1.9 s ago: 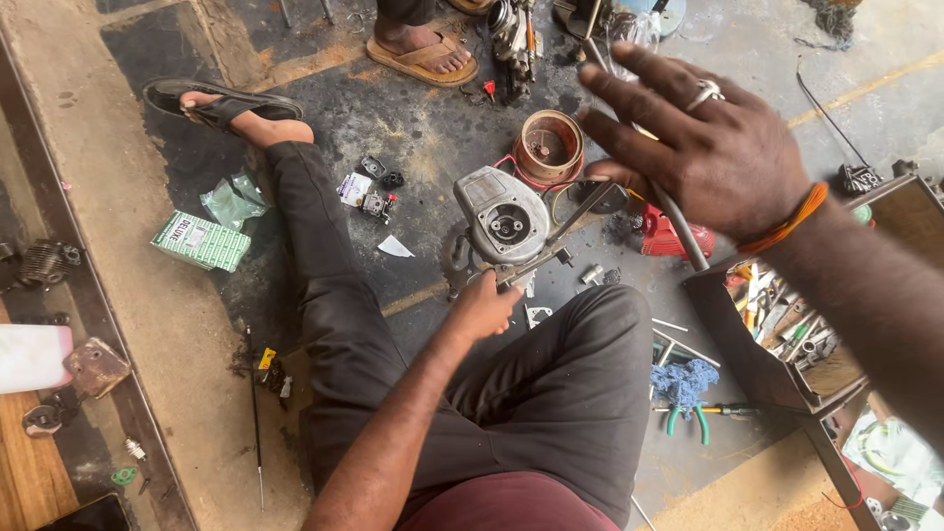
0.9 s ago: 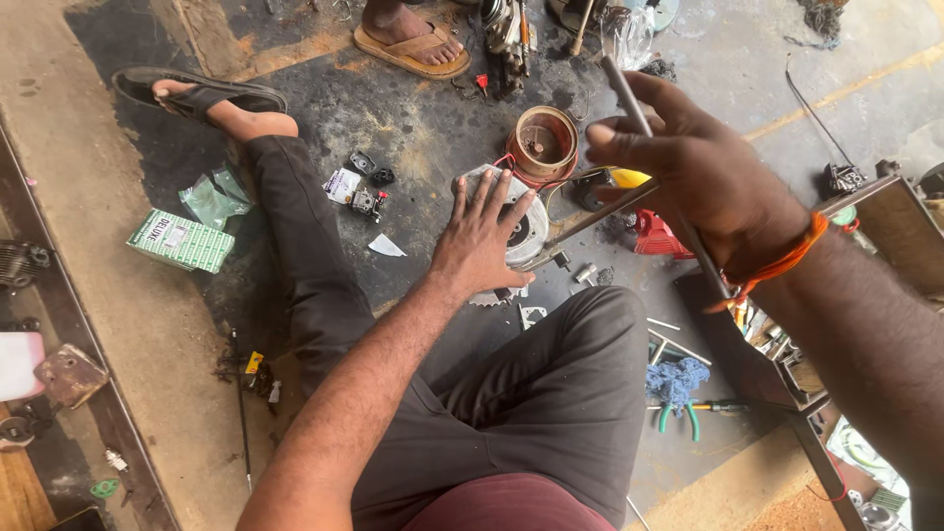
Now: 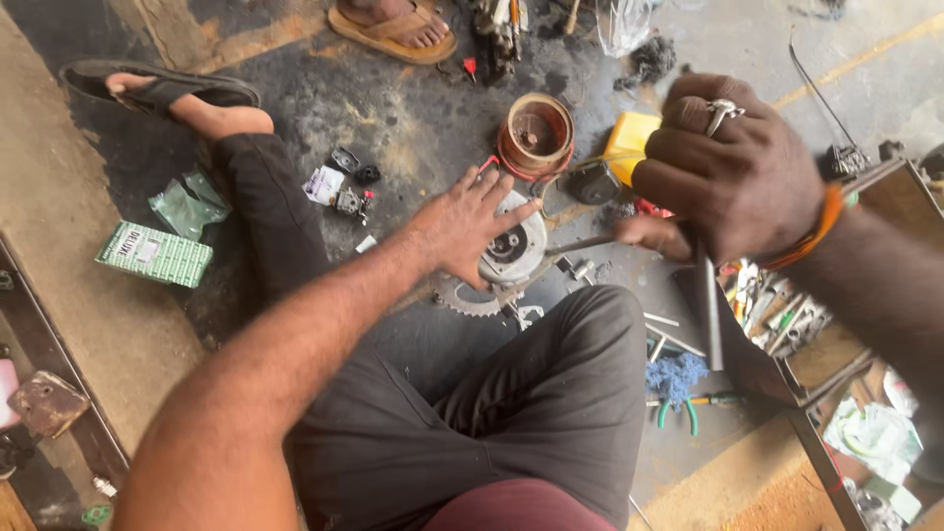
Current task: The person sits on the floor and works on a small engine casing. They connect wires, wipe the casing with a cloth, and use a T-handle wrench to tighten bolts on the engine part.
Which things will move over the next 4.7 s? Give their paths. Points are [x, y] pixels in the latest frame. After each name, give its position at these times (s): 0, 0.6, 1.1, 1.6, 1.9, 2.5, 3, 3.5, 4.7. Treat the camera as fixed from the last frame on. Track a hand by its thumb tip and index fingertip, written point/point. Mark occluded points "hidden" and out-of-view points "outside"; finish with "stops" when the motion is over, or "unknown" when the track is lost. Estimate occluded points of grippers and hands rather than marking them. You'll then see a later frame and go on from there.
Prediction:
metal T-handle wrench: [656, 232] [643, 198] [672, 203] [641, 242] [624, 281] [624, 238] [621, 219] [670, 213] [632, 264]
left hand: [484, 296]/[537, 200] [490, 298]/[530, 193] [501, 305]/[508, 180] [499, 298]/[500, 182] [500, 298]/[502, 184] [502, 297]/[500, 184] [505, 291]/[485, 180] [508, 288]/[484, 180] [506, 299]/[501, 186]
right hand: [613, 234]/[663, 187] [703, 82]/[712, 148] [881, 69]/[769, 153] [763, 155]/[673, 214] [614, 256]/[634, 172] [615, 162]/[657, 197] [683, 123]/[691, 173] [867, 109]/[742, 199] [623, 274]/[661, 226]

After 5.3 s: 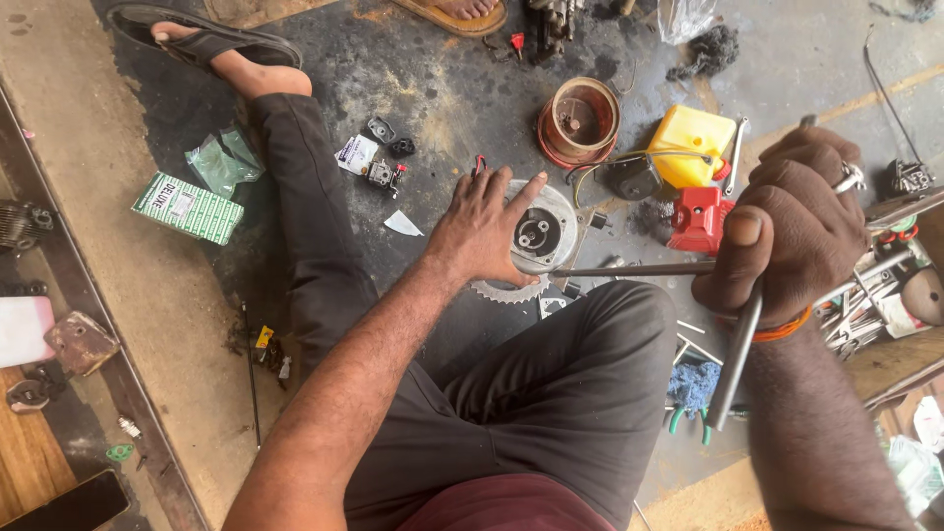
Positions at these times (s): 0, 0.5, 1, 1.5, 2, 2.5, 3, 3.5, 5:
metal T-handle wrench: [693, 268] [734, 236] [778, 330] [673, 366] [703, 353] [703, 327] [705, 333] [695, 334] [783, 357]
left hand: [526, 289]/[537, 174] [519, 293]/[512, 164] [497, 306]/[464, 238] [521, 314]/[503, 259] [200, 350]/[198, 352] [243, 357]/[235, 358] [294, 386]/[270, 393] [205, 337]/[222, 323] [156, 350]/[149, 312]
right hand: [745, 203]/[741, 225] [937, 205]/[825, 191] [794, 285]/[755, 282] [659, 320]/[664, 319] [677, 316]/[679, 317] [684, 313]/[685, 310] [684, 314]/[685, 308] [676, 320]/[679, 319] [731, 321]/[743, 308]

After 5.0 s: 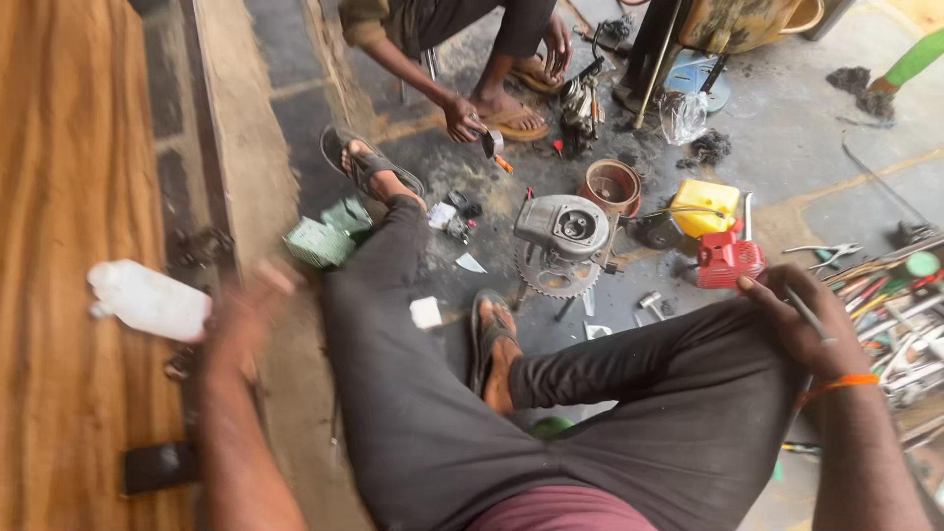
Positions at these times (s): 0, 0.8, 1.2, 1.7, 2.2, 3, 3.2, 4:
metal T-handle wrench: [804, 313] [794, 291] [776, 293] [793, 249] [700, 130] [674, 129] [671, 118] [664, 127]
left hand: [307, 286]/[304, 266] [434, 313]/[485, 348] [433, 317]/[490, 350] [455, 165]/[459, 156] [588, 280]/[595, 184] [571, 279]/[582, 190] stops
right hand: [749, 284]/[761, 281] [782, 272]/[749, 299] [801, 279]/[769, 296] [886, 181]/[789, 189] [774, 54]/[711, 76] [737, 49]/[686, 65] [721, 46]/[686, 48] [656, 95]/[685, 105]

